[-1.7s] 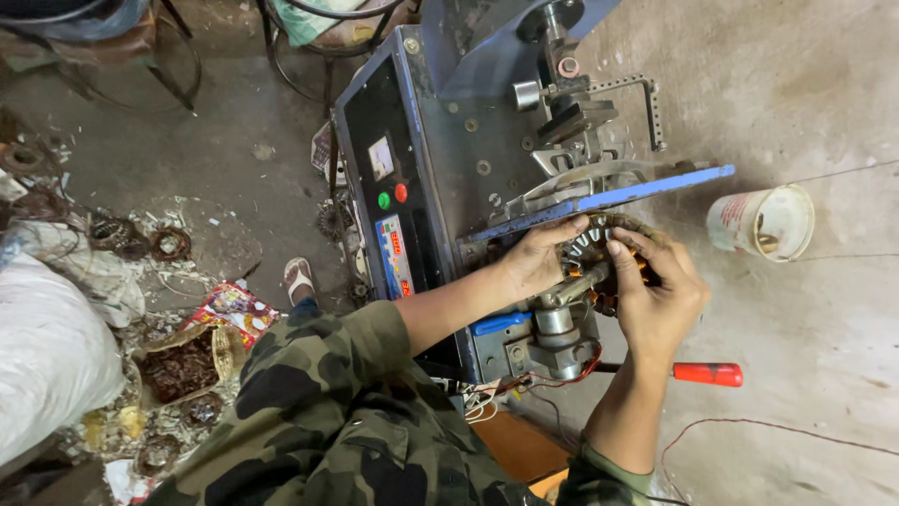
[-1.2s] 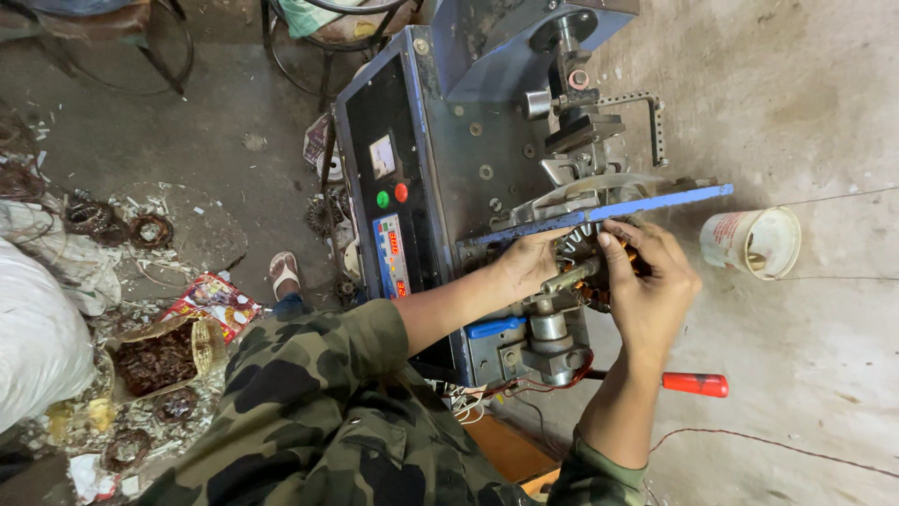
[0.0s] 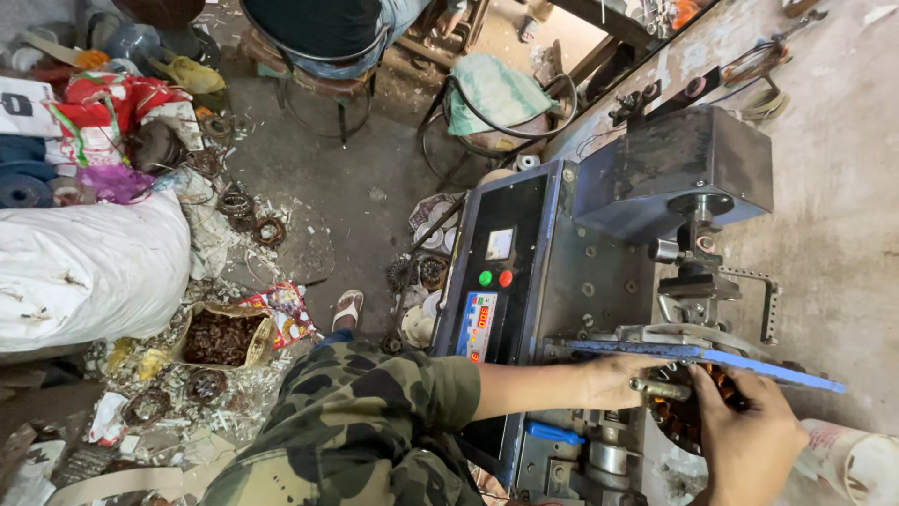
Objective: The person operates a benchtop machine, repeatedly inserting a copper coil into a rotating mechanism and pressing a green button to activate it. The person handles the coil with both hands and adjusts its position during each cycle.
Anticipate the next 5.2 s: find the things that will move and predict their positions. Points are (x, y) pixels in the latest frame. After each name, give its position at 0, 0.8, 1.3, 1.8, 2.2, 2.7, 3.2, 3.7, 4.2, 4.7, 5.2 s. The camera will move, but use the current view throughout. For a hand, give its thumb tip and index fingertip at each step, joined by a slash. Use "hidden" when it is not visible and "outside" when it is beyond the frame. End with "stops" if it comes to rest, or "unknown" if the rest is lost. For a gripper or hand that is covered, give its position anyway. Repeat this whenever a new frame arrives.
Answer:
left hand: (668, 362)/(686, 363) (461, 322)/(472, 286) (466, 333)/(476, 294) (614, 368)/(632, 358) (669, 361)/(685, 357) (665, 366)/(678, 362) (655, 361)/(662, 360) (666, 366)/(675, 361) (659, 366)/(670, 359) (656, 363)/(664, 358) (665, 365)/(675, 362)
right hand: (702, 372)/(726, 373) (702, 391)/(721, 371) (704, 369)/(725, 365) (702, 368)/(729, 364) (708, 372)/(732, 360) (703, 370)/(729, 358) stops

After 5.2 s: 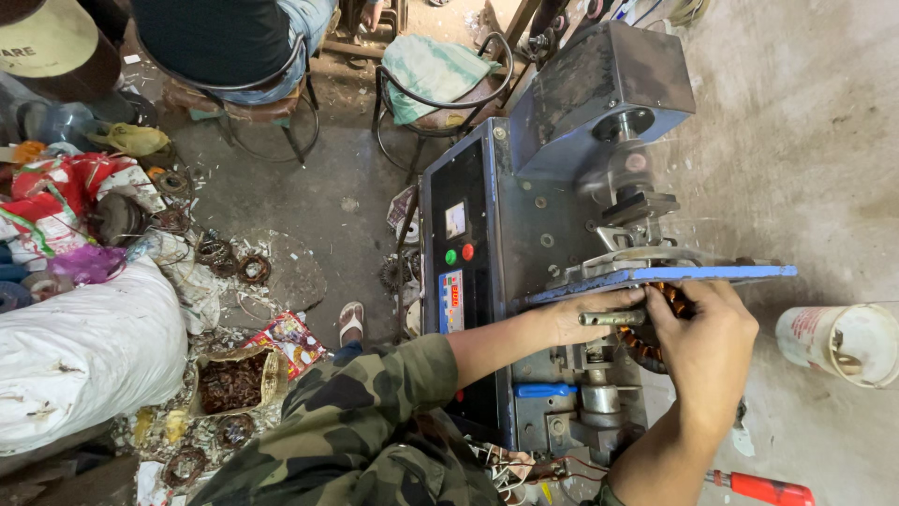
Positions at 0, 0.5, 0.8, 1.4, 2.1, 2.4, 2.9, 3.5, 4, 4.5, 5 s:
copper-wound stator with steel shaft: (655, 326) (656, 327) (656, 328) (655, 329) (656, 328) (657, 328) (664, 328) (671, 329) stops
left hand: (634, 294)/(646, 288) (633, 298)/(644, 291) (631, 299)/(643, 294) (633, 298)/(645, 292) (632, 300)/(642, 292) (633, 302)/(644, 295) (646, 303)/(662, 299) (650, 304)/(665, 299) (655, 307)/(670, 303) (658, 308)/(674, 306) (645, 309)/(659, 308)

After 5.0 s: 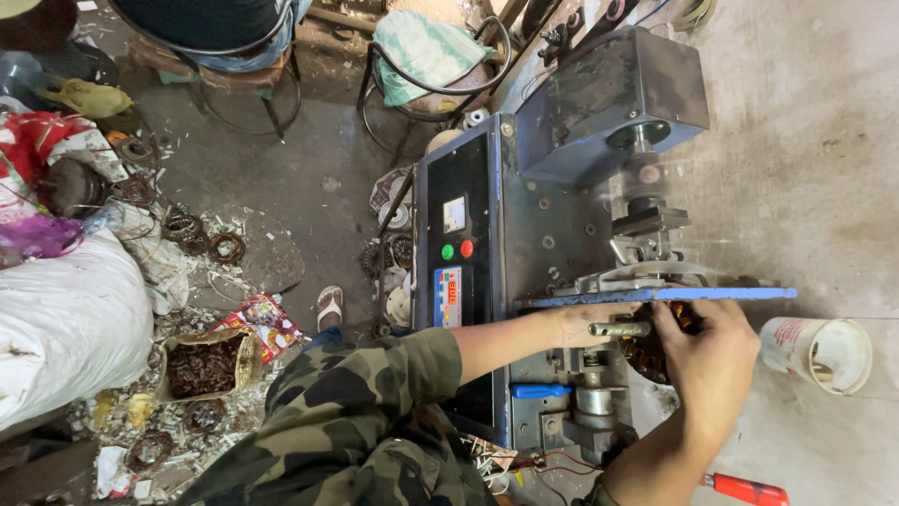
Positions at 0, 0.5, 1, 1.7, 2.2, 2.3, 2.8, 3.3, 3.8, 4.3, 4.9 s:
left hand: (632, 310)/(645, 310) (636, 309)/(646, 305) (634, 311)/(645, 305) (637, 310)/(648, 303) (631, 309)/(643, 302) (635, 310)/(646, 304) (631, 309)/(644, 301) (638, 308)/(650, 308) (567, 360)/(583, 369) (537, 193)/(542, 189) (598, 225)/(592, 176)

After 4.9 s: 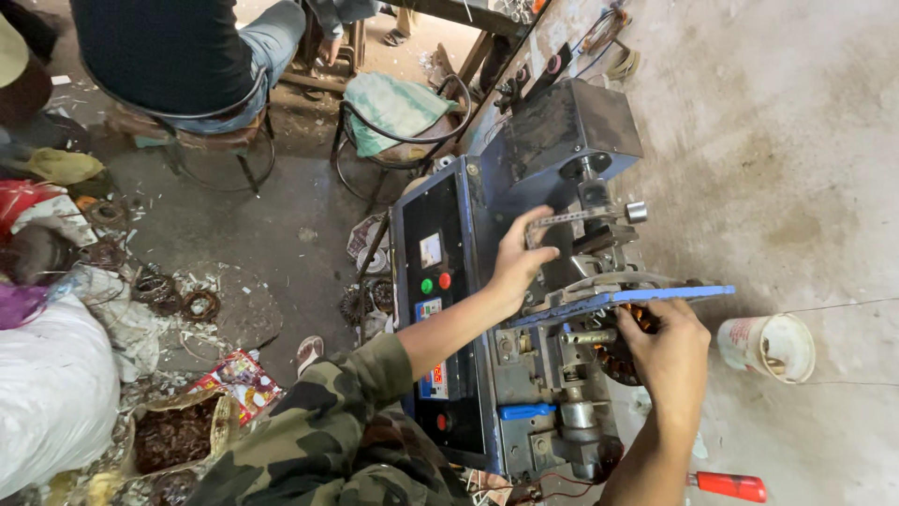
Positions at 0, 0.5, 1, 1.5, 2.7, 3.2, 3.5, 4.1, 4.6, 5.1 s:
copper-wound stator with steel shaft: (631, 342) (632, 339) (635, 339) (626, 347) (612, 350) (617, 345) (618, 340) stops
perforated metal winding arm: (537, 225) (548, 202) stops
left hand: (560, 248)/(551, 206) (543, 307)/(545, 297) (607, 349)/(601, 306) (613, 359)/(611, 312) (592, 368)/(600, 310) (578, 303)/(597, 306) (589, 306)/(606, 307) (592, 306)/(601, 308) (597, 333)/(611, 315) (434, 302)/(428, 292)
right hand: (624, 311)/(642, 294) (626, 308)/(642, 289) (629, 310)/(645, 295) (631, 319)/(646, 299) (611, 340)/(622, 326) (632, 331)/(644, 316) (622, 322)/(632, 307) (613, 313)/(625, 297) (617, 308)/(636, 297) (621, 306)/(637, 293)

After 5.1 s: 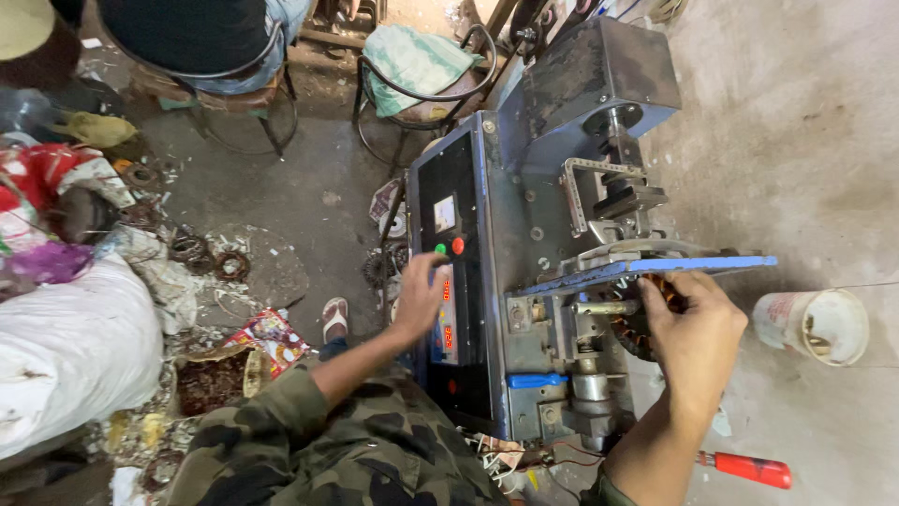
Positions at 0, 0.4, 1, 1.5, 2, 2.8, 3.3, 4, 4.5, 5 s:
left hand: (446, 272)/(441, 261) (430, 275)/(427, 259) (435, 275)/(432, 253) (557, 315)/(581, 298) (618, 292)/(625, 285) (618, 292)/(627, 287) (626, 295)/(637, 290) stops

